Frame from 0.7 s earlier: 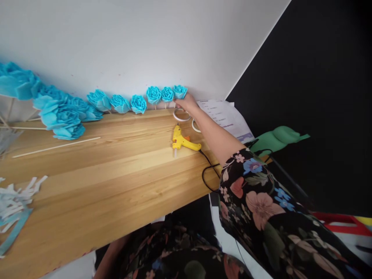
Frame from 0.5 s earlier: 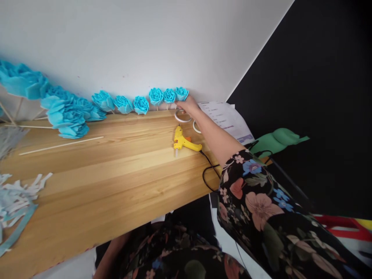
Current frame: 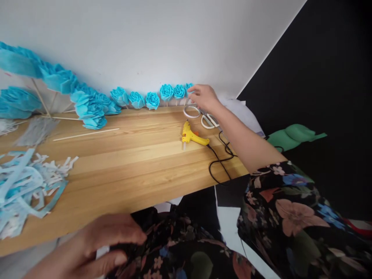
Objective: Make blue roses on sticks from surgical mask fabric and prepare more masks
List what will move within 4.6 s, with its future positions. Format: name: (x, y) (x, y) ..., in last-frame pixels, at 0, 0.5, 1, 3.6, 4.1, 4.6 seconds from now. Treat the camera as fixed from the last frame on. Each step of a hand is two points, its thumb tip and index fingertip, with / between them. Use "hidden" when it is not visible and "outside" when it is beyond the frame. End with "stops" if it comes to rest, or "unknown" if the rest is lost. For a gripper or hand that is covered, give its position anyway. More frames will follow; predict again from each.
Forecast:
blue fabric rose on a stick: (152, 101) (152, 101) (152, 101) (155, 91) stops
blue fabric rose on a stick: (136, 99) (136, 99) (136, 99) (139, 82) (140, 87) (144, 88)
left hand: (120, 254)/(134, 236) (151, 118)/(153, 112) (157, 110)/(157, 102) unknown
right hand: (188, 97)/(186, 94) (160, 98)/(159, 97) (156, 94)/(156, 94) (149, 106)/(145, 104) (145, 107)/(140, 98) (145, 108)/(141, 99)

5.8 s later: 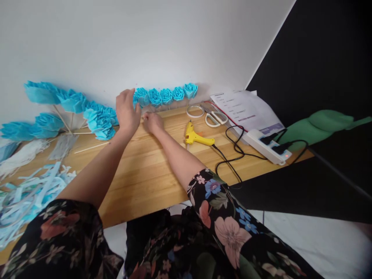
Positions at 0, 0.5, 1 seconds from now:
left hand: (136, 106)/(134, 91) (144, 106)/(148, 95) (131, 134)/(133, 123)

